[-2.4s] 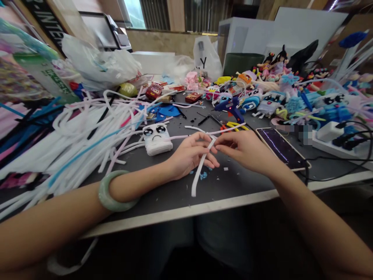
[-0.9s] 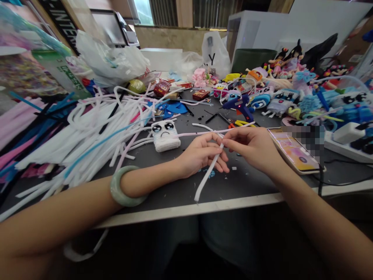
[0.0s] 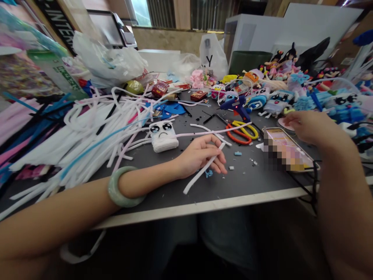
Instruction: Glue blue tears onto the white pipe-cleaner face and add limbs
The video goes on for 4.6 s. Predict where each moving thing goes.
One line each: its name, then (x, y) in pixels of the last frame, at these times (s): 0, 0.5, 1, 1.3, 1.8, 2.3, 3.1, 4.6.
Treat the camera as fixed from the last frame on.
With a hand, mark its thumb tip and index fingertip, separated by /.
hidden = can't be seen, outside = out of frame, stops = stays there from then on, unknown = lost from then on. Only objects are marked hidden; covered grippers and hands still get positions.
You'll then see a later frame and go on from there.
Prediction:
short white pipe cleaner: (205, 167) (205, 168) (204, 169) (205, 168) (205, 168) (208, 160) (209, 162) (213, 167)
left hand: (226, 152)/(220, 147) (225, 153)/(220, 147) (225, 154)/(220, 148) (226, 153)/(221, 147) (227, 149)/(219, 145) (223, 146)/(219, 145) (221, 145)/(216, 150) (232, 151)/(220, 151)
right hand: (287, 123)/(280, 126) (282, 128)/(282, 131) (291, 127)/(282, 129) (282, 126)/(280, 126) (223, 145)/(219, 147) (228, 138)/(226, 139) (220, 145)/(223, 153) (213, 153)/(218, 149)

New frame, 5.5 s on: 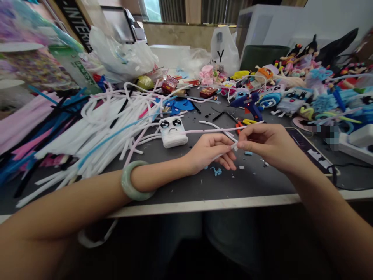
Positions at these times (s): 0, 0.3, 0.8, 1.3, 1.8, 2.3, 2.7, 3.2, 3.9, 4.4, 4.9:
short white pipe cleaner: (223, 154) (222, 155) (221, 156) (221, 158) (232, 154) (233, 148) (232, 147) (231, 143) (228, 144) (225, 143) (224, 142)
left hand: (235, 149)/(234, 148) (236, 151)/(234, 149) (239, 151)/(235, 149) (242, 154)/(236, 151) (242, 153)/(236, 150) (241, 153)/(236, 149) (238, 151)/(236, 149) (238, 147)/(235, 141) (237, 146)/(230, 147) (232, 143)/(227, 144) (230, 141)/(226, 143)
right hand: (231, 145)/(240, 146) (229, 149)/(238, 146) (230, 154)/(238, 153) (226, 161)/(234, 161) (229, 158)/(236, 154) (233, 153)/(241, 155) (231, 150)/(240, 155) (232, 149)/(241, 156) (232, 147)/(241, 153) (231, 149)/(241, 154) (230, 146)/(235, 151)

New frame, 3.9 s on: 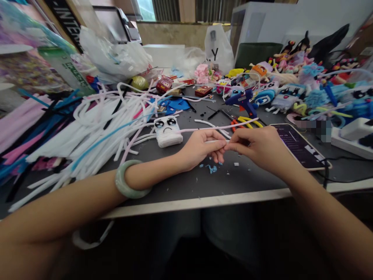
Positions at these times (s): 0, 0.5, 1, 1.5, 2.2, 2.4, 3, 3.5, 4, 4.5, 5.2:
left hand: (231, 143)/(225, 145) (226, 141)/(222, 141) (224, 139)/(220, 140) (225, 139)/(219, 139) (223, 140)/(219, 140) (224, 139)/(218, 139) (224, 139)/(219, 139) (224, 137)/(220, 140) (224, 139)/(221, 141) (224, 139)/(221, 143) (225, 138)/(223, 146)
right hand: (227, 144)/(235, 150) (225, 146)/(235, 151) (225, 144)/(230, 148) (226, 142)/(228, 147) (228, 144)/(228, 151) (228, 143)/(228, 150) (228, 143)/(227, 149) (230, 142)/(229, 148) (229, 142)/(229, 147) (232, 143)/(230, 150) (233, 138)/(229, 145)

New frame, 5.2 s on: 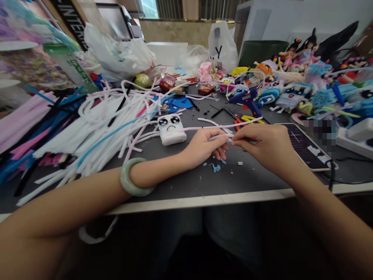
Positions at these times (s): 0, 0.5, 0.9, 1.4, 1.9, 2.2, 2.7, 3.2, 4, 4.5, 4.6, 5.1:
left hand: (230, 137)/(227, 145) (230, 138)/(225, 141) (230, 138)/(227, 142) (221, 135)/(226, 132) (222, 137)/(223, 138) (221, 138)/(222, 140) (225, 135)/(225, 135) (227, 134)/(223, 140) stops
right hand: (237, 137)/(233, 144) (234, 138)/(232, 145) (239, 139)/(232, 147) (236, 137)/(233, 144) (236, 138)/(231, 145) (235, 139)/(231, 144) (239, 136)/(234, 143) (238, 137)/(236, 142) (236, 135)/(232, 134) (236, 134)/(232, 135) (236, 133)/(233, 134) (234, 135)/(234, 137)

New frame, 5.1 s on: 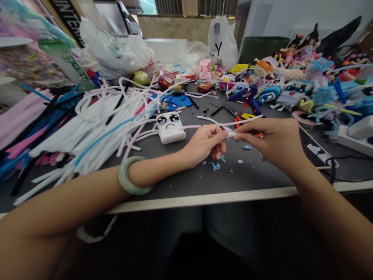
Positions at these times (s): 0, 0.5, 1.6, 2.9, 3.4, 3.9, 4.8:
short white pipe cleaner: (231, 135) (233, 134) (230, 137) (225, 141) (227, 139) (229, 139) (224, 137)
left hand: (229, 131)/(222, 140) (231, 132)/(223, 141) (232, 134)/(224, 141) (231, 139)/(226, 142) (232, 141)/(228, 138) stops
right hand: (235, 133)/(234, 135) (231, 135)/(232, 128) (236, 131)/(236, 137) (233, 135)/(235, 138) (230, 137)/(231, 140) (233, 134)/(236, 138) (231, 138)/(236, 142)

